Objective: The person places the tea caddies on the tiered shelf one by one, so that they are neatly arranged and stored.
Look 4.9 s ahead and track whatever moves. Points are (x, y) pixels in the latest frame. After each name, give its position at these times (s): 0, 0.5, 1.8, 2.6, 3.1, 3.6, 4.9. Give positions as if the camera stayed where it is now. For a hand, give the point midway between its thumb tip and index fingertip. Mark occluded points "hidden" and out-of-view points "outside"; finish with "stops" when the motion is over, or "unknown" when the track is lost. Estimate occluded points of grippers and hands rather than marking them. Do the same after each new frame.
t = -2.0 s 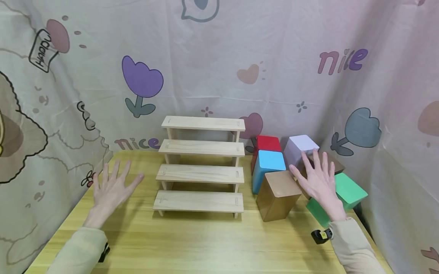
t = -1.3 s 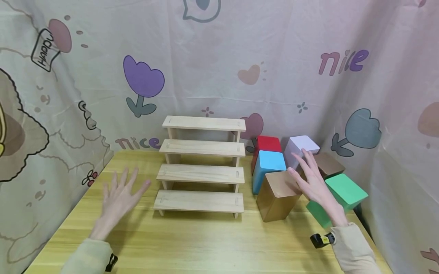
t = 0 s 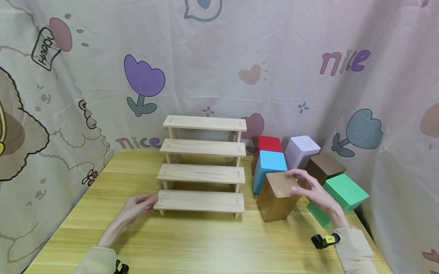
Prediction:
gold tea tin: (279, 196) (279, 196) (281, 196) (280, 196) (282, 192) (284, 184) (268, 136)
right hand: (288, 182) (288, 187) (288, 190) (288, 190) (291, 186) (293, 175) (274, 118)

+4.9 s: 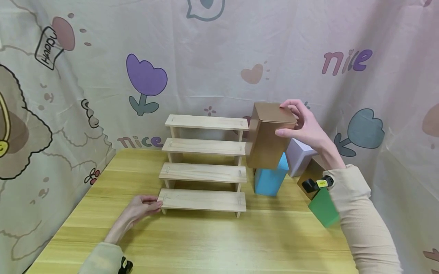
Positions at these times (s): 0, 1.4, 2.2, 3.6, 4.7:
gold tea tin: (270, 135) (223, 102) (202, 98) (193, 97) (193, 98)
right hand: (276, 118) (225, 85) (202, 80) (193, 84) (239, 114)

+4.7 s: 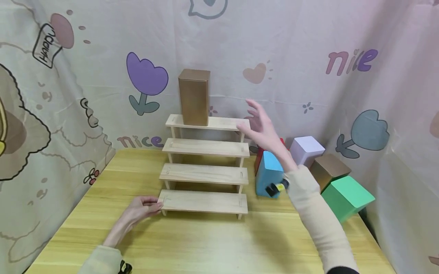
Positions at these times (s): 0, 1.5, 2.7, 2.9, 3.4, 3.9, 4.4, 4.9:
light blue tea tin: (270, 173) (273, 175) (274, 174) (275, 172) (278, 164) (284, 151) (285, 137) (277, 121)
right hand: (242, 114) (278, 171) (281, 170) (283, 168) (289, 160) (298, 148) (297, 128) (285, 109)

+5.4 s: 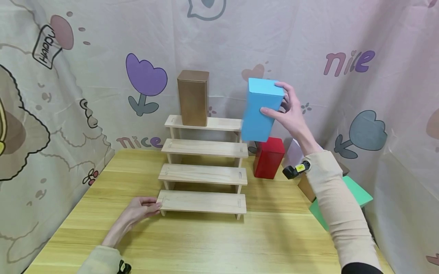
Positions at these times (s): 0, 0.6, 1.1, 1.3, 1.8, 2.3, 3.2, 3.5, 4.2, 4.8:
light blue tea tin: (262, 110) (243, 101) (234, 99) (233, 99) stops
right hand: (267, 94) (246, 85) (235, 83) (234, 83) (231, 84) (231, 84) (231, 83) (234, 83) (264, 122) (317, 162)

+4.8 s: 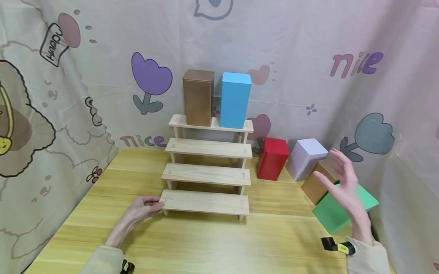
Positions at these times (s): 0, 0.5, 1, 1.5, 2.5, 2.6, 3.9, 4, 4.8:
right hand: (323, 164) (352, 180) (355, 189) (356, 196) (352, 202) (352, 202) (354, 201) (355, 200) (352, 191)

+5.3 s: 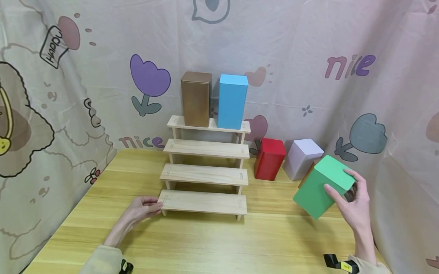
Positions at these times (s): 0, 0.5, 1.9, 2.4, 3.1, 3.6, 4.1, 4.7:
green tea tin: (324, 186) (316, 174) (278, 146) (264, 140) (240, 135) (224, 132) (212, 132) (201, 132)
right hand: (337, 180) (328, 167) (285, 133) (269, 126) (244, 119) (226, 116) (213, 115) (201, 114)

